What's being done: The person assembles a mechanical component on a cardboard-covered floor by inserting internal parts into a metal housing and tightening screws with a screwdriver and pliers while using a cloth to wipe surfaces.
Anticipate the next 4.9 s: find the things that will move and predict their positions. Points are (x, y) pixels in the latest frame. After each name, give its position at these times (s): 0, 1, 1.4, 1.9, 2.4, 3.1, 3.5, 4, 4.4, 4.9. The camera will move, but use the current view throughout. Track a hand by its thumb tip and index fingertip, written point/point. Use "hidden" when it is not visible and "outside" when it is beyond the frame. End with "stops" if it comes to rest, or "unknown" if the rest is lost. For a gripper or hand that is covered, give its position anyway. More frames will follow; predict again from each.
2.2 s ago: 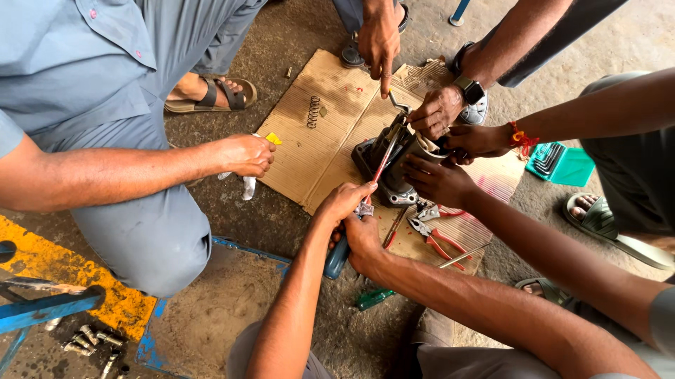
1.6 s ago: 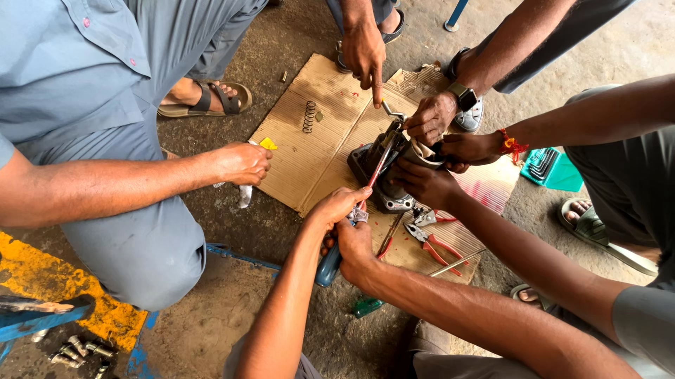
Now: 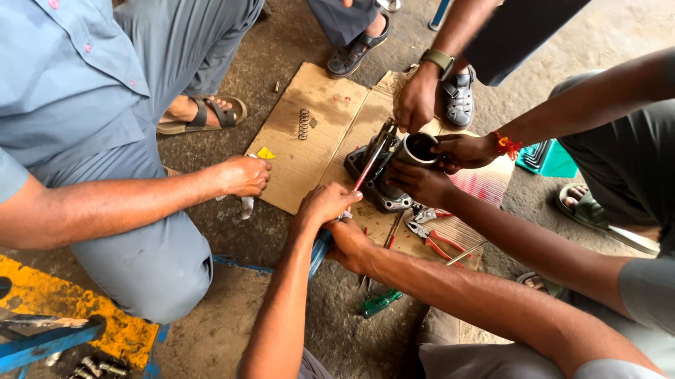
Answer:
blue-handled screwdriver: (344, 211) (360, 285) (329, 307) hidden hidden hidden hidden hidden hidden hidden
pale pinkish-white cloth: (344, 215) (350, 238) (363, 231) (360, 226) stops
left hand: (361, 194)/(348, 206) (363, 212)/(350, 213) (371, 202)/(362, 205) (365, 193)/(357, 197) (357, 191)/(352, 191) (355, 191)/(349, 194) stops
right hand: (394, 195)/(375, 183) (414, 185)/(395, 177) (395, 196)/(382, 181) (371, 183)/(375, 169) (359, 172)/(362, 160) (364, 169)/(365, 163) (383, 164)/(378, 167) (358, 207)/(353, 192) (360, 224)/(356, 213) (358, 200)/(361, 191)

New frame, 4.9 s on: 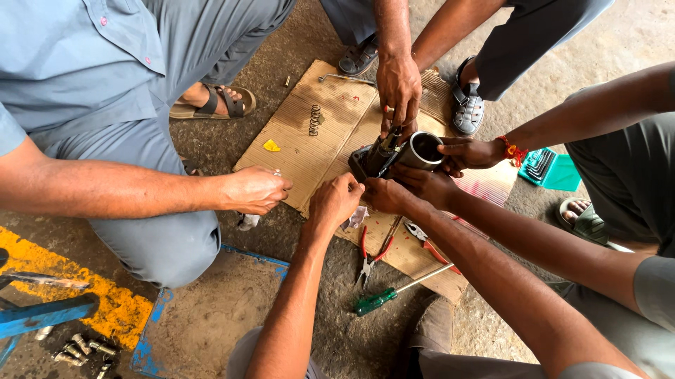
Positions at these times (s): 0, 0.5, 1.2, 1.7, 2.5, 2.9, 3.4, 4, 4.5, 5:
pale pinkish-white cloth: (355, 217) (356, 217) (358, 199) (337, 199) (339, 179) (340, 169) (352, 184) (339, 168) (345, 193) (345, 193)
left hand: (362, 186)/(354, 190) (363, 186)/(355, 189) (357, 166)/(348, 166) (308, 156)/(338, 146) (358, 168)/(367, 165) (347, 179)/(340, 163) (340, 168)/(342, 171) (347, 171)/(336, 157) (339, 158)/(343, 176) (334, 166)/(344, 169)
right hand: (360, 196)/(363, 188) (358, 198)/(361, 191) (356, 174)/(347, 172) (327, 176)/(336, 167) (368, 157)/(372, 160) (349, 158)/(342, 159) (354, 173)/(350, 174) (342, 179)/(342, 173) (335, 176)/(338, 161) (341, 180)/(340, 163)

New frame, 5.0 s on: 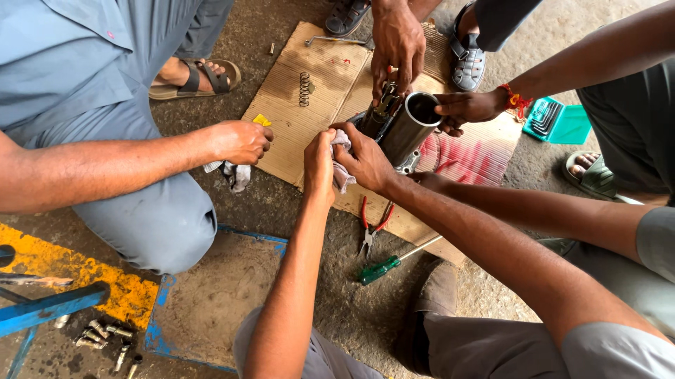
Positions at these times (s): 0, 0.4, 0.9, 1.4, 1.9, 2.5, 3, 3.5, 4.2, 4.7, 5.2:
pale pinkish-white cloth: (342, 160) (346, 160) (332, 150) (332, 153) (333, 153) (338, 145) (338, 147) (341, 155) (343, 145) (354, 145) (356, 148)
left hand: (328, 132)/(340, 134) (336, 134)/(344, 132) (326, 131)/(329, 126) (322, 129)/(328, 131) (321, 127)/(326, 126) (324, 115)/(327, 116) (324, 118)/(328, 119) (328, 129)/(331, 129) (332, 121)/(336, 123) (345, 120)/(348, 121) (348, 122)/(351, 123)
right hand: (336, 146)/(334, 128) (341, 146)/(338, 127) (329, 144)/(333, 126) (329, 147)/(332, 130) (330, 143)/(335, 136) (404, 108)/(390, 102) (406, 109)/(385, 105) (402, 113)/(381, 112) (398, 113)/(382, 107) (391, 120)/(380, 108) (389, 122)/(378, 109)

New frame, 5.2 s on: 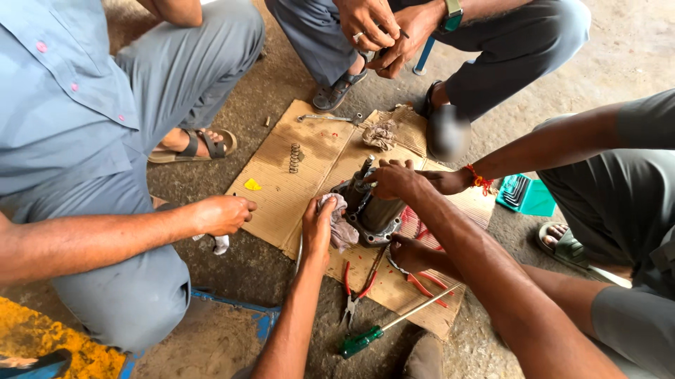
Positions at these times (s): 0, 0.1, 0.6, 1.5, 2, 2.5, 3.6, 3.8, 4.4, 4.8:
pale pinkish-white cloth: (340, 223) (340, 222) (343, 228) (338, 217) (352, 218) (369, 184) (340, 236) (335, 234) (346, 226) (347, 227)
left hand: (332, 199)/(335, 198) (333, 199)/(336, 198) (336, 207)/(339, 206) (332, 195)/(335, 191) (353, 213)/(345, 195) (369, 188)/(369, 170) (346, 217)/(338, 217) (340, 215)/(336, 218) (350, 207)/(348, 210) (352, 207)/(348, 208)
right hand: (372, 195)/(362, 182) (372, 195)/(361, 182) (376, 199)/(365, 185) (368, 215)/(370, 200) (390, 170)/(396, 154) (387, 165)/(399, 149) (382, 175)/(387, 164) (385, 175)/(391, 164) (385, 182)/(394, 169) (384, 178)/(396, 166)

